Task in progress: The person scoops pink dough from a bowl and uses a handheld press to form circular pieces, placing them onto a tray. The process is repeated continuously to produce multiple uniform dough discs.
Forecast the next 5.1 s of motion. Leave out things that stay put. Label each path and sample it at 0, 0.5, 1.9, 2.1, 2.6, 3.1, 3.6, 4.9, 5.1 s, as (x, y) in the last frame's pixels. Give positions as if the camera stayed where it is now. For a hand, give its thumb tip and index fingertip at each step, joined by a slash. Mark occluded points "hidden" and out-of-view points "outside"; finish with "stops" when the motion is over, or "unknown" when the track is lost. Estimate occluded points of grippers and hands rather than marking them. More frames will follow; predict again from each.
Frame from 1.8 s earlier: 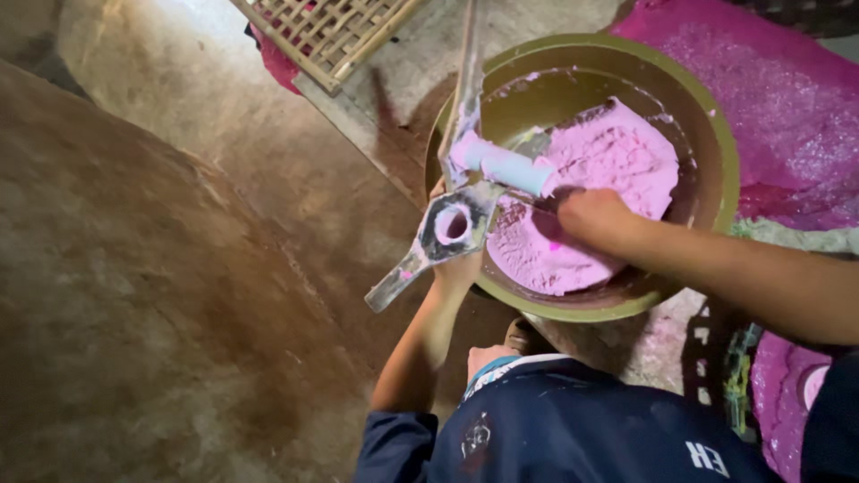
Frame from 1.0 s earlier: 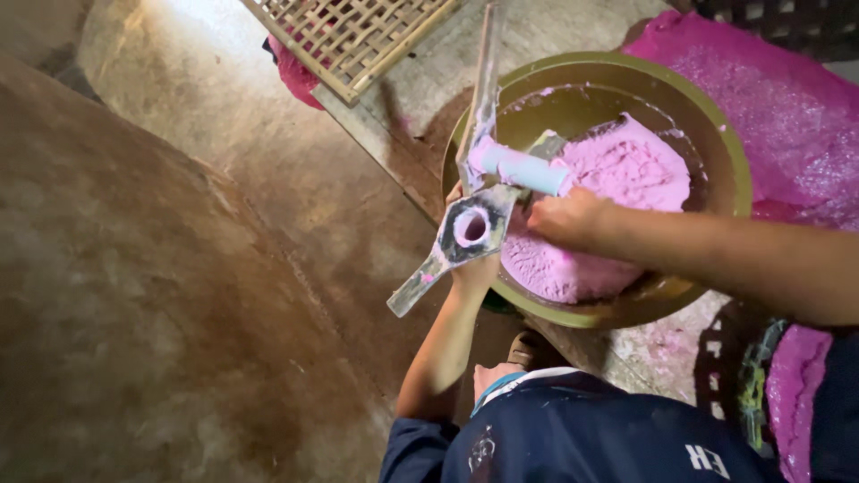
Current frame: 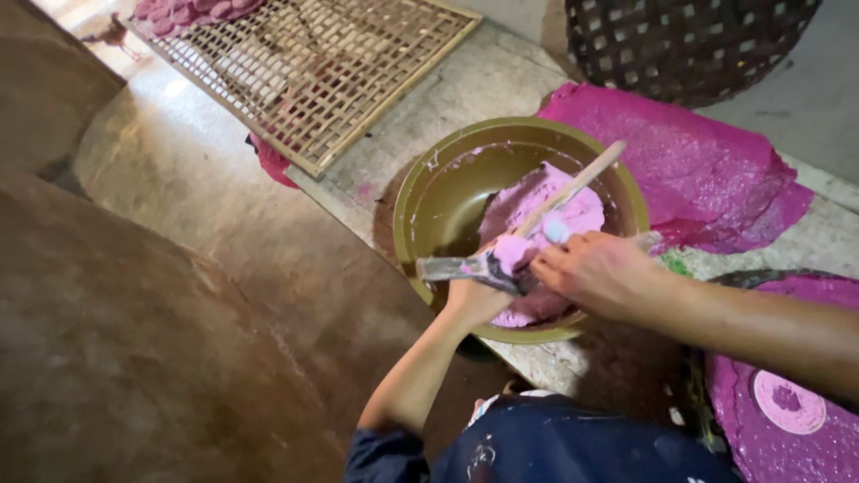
wooden press base with brass barrel: (499, 271) (501, 263) (464, 272) (490, 270) (460, 241) (483, 233) (532, 259) (782, 372) (777, 359)
wooden press handle with white plunger: (534, 221) (551, 210) (492, 216) (526, 216) (469, 168) (474, 169) (613, 148) outside (847, 362)
flat wooden dough spatula: (624, 246) (618, 249) (537, 257) (521, 268) (525, 275) (553, 285) hidden (543, 207) (543, 207)
left hand: (522, 268)/(523, 245) (531, 267)/(542, 234) (490, 274)/(482, 242) (510, 277)/(503, 230) (474, 230)/(455, 197) (483, 233)/(456, 199) (562, 289)/(573, 272) (757, 225)/(849, 223) (750, 238)/(787, 244)
right hand: (554, 277)/(534, 258) (559, 252)/(560, 245) (616, 264)/(584, 240) (568, 281)/(567, 267) (535, 300)/(524, 246) (547, 282)/(541, 254) (628, 235)/(618, 199) outside/(811, 443) outside/(807, 443)

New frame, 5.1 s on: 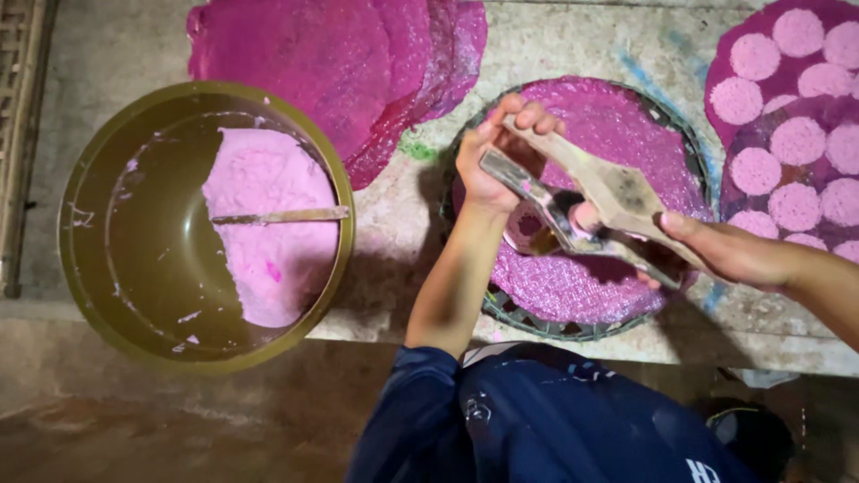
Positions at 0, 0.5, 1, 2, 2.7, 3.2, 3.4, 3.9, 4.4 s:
wooden press base with brass barrel: (572, 225) (565, 205) (573, 194) (711, 236) (690, 226) (626, 225) (554, 274) (526, 225) (535, 200)
wooden press handle with white plunger: (621, 195) (602, 182) (621, 192) (788, 268) (769, 253) (685, 242) (601, 249) (550, 196) (554, 182)
white ring mold: (529, 228) (529, 228) (529, 228) (540, 225) (513, 199) (527, 225) stops
left hand: (483, 130)/(516, 116) (477, 107)/(502, 106) (520, 206)/(520, 167) (540, 257)/(529, 172) (501, 240)/(504, 214) (528, 240)/(520, 202) (461, 169)/(528, 135) (420, 139)/(440, 146) (440, 119)/(456, 130)
right hand: (658, 218)/(633, 261) (637, 215)/(630, 257) (656, 224)/(618, 246) (771, 329)/(687, 273) (757, 315)/(679, 269) (706, 294)/(639, 271) (637, 273)/(612, 316) (582, 214)/(597, 256) (591, 203)/(606, 222)

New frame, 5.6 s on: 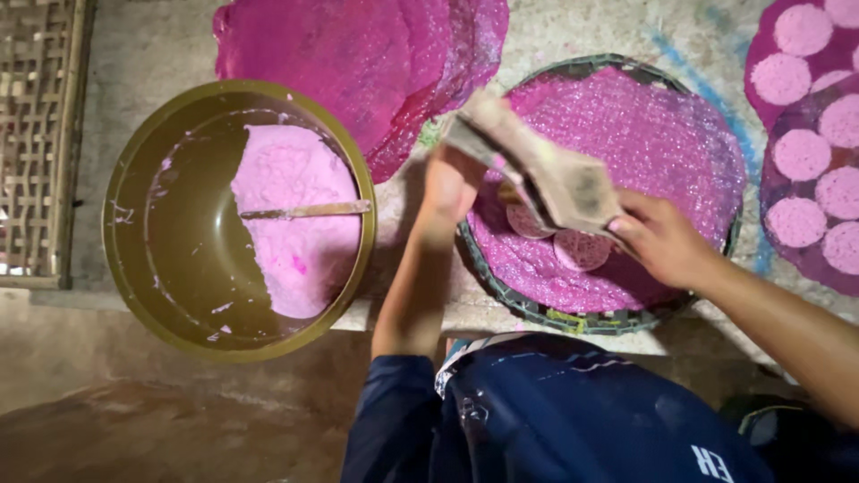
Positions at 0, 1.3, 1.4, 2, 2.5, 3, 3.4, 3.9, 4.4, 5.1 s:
wooden press base with brass barrel: (540, 196) (721, 218) (707, 217) (541, 227) (519, 208) (508, 189) (549, 176) (479, 355) (274, 428) (210, 398)
wooden press handle with white plunger: (574, 188) (783, 217) (763, 219) (557, 200) (526, 186) (511, 171) (555, 154) (501, 456) outside (139, 342)
flat wooden dough spatula: (305, 211) (305, 211) (305, 211) (305, 211) (305, 211) (305, 211) (305, 211) (305, 211) (305, 211) (296, 250)
white ring mold: (532, 213) (506, 206) (507, 208) (518, 218) (528, 228) stops
left hand: (485, 151)/(503, 130) (501, 238)/(504, 227) (505, 237)/(509, 230) (451, 134)/(470, 135) (421, 140)/(436, 159) (414, 116)/(429, 137) (456, 111)/(470, 119) (481, 371)/(478, 350) (304, 436)/(317, 401) (222, 368)/(174, 365)
right hand: (613, 222)/(595, 209) (792, 288)/(710, 267) (779, 290)/(701, 263) (596, 209)/(589, 260) (560, 200)/(590, 228) (547, 188)/(565, 192) (606, 163)/(627, 177) (540, 467)/(502, 362) (446, 469)/(442, 415) (326, 249)/(321, 240)

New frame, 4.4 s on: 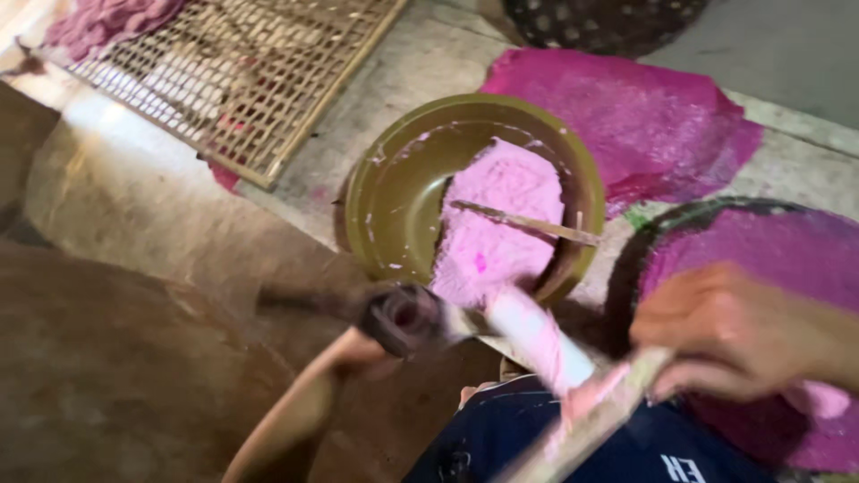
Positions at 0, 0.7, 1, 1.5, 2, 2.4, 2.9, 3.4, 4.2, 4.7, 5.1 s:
wooden press base with brass barrel: (405, 318) (377, 262) (374, 266) (375, 253) (458, 260) (471, 265) (458, 265) (455, 264) (403, 248) (444, 217) (401, 181)
wooden press handle with white plunger: (584, 409) (369, 186) (366, 190) (364, 181) (502, 185) (529, 203) (502, 189) (491, 183) (401, 162) (419, 119) (387, 115)
flat wooden dough spatula: (523, 223) (488, 201) (501, 203) (527, 207) (558, 212) (540, 255) (521, 249) (514, 251) (503, 201) (531, 203) (528, 259)
left hand: (426, 339)/(449, 319) (404, 243)/(374, 219) (400, 243)/(367, 222) (398, 240)/(371, 218) (478, 256)/(460, 213) (495, 247)/(504, 237) (491, 259)/(483, 231) (480, 257)/(480, 245) (435, 218)/(427, 223) (468, 211)/(444, 197) (423, 187)/(374, 159)
right hand: (645, 391)/(650, 351) (523, 209)/(518, 202) (466, 226)/(474, 227) (484, 290)/(476, 276) (588, 222)/(579, 212) (569, 268)/(555, 258) (567, 259)/(563, 255) (550, 257)/(545, 251) (550, 222)/(527, 197) (549, 230)/(534, 205) (537, 267)/(514, 242)

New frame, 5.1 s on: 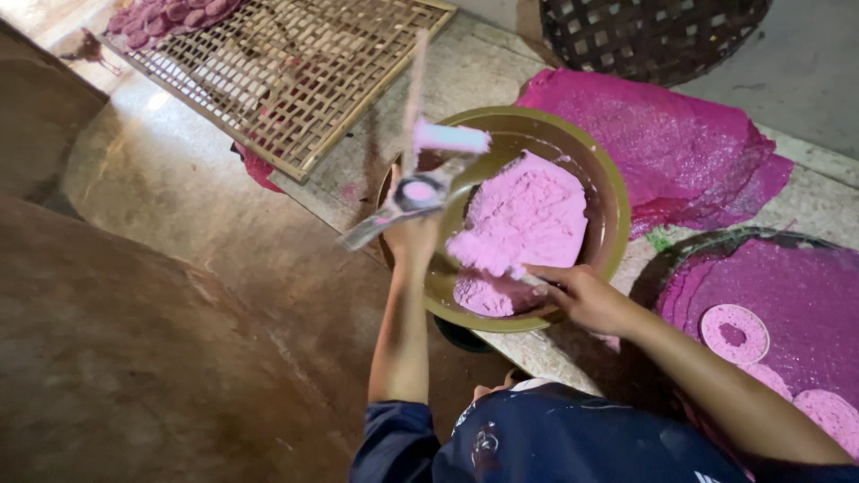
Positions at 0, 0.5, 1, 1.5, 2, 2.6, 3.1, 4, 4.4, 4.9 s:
wooden press base with brass barrel: (419, 193) (583, 307) (696, 386) (731, 321) (699, 279) (712, 283) (810, 311) outside outside outside
wooden press handle with white plunger: (413, 131) (725, 238) (762, 388) (813, 318) (742, 276) (765, 291) outside outside outside outside
flat wooden dough spatula: (534, 280) (525, 266) (517, 252) stops
white ring mold: (734, 334) (734, 334) (734, 334) (734, 334) (734, 334) (734, 334) (692, 286) (676, 269) (676, 269) (661, 312)
round woven tray lined with magenta mesh: (776, 349) (776, 349) (776, 349) (776, 349) (776, 349) (776, 349) (776, 349) (728, 347) (746, 332) (749, 325)
left hand: (439, 201)/(396, 171) (592, 347)/(616, 306) (722, 413)/(740, 386) (692, 192)/(769, 170) (659, 176)/(676, 181) (658, 220)/(675, 243) (649, 299)/(677, 257) (616, 256)/(619, 237) (626, 333)/(627, 273) (650, 335)/(669, 272)
right hand: (543, 287)/(522, 260) (773, 226)/(680, 171) (744, 405)/(762, 340) (841, 387)/(784, 407) (773, 318)/(744, 361) (799, 328)/(747, 353) outside/(799, 356) outside/(854, 451) outside/(841, 416) outside/(821, 420)

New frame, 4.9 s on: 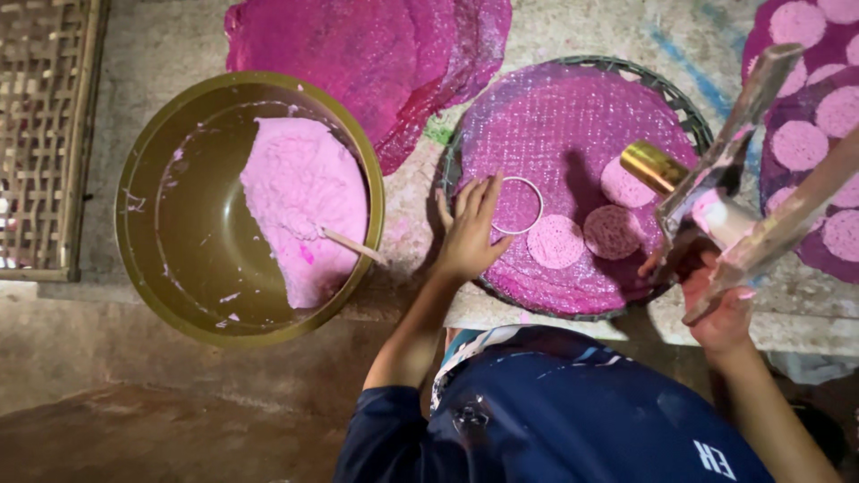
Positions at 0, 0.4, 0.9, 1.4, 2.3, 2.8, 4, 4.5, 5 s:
wooden press base with brass barrel: (691, 195) (544, 252) (508, 200) (527, 180) (526, 183) (576, 156) (536, 154) (512, 147) (502, 134)
wooden press handle with white plunger: (765, 244) (592, 224) (535, 172) (550, 159) (544, 161) (629, 156) (555, 122) (520, 123) (511, 114)
left hand: (513, 239)/(494, 174) (437, 162)/(509, 111) (399, 122)/(421, 125) (429, 103)/(445, 109) (425, 107)/(440, 111) (514, 219)/(495, 149) (447, 56)/(469, 58) (420, 82)/(433, 102) (416, 58)/(428, 81)
right hand: (749, 296)/(668, 244) (637, 245)/(598, 285) (574, 189)/(592, 230) (578, 176)/(593, 193) (573, 182)/(582, 198) (642, 193)/(617, 220) (592, 131)/(600, 187) (551, 126)/(582, 164) (546, 121)/(552, 133)

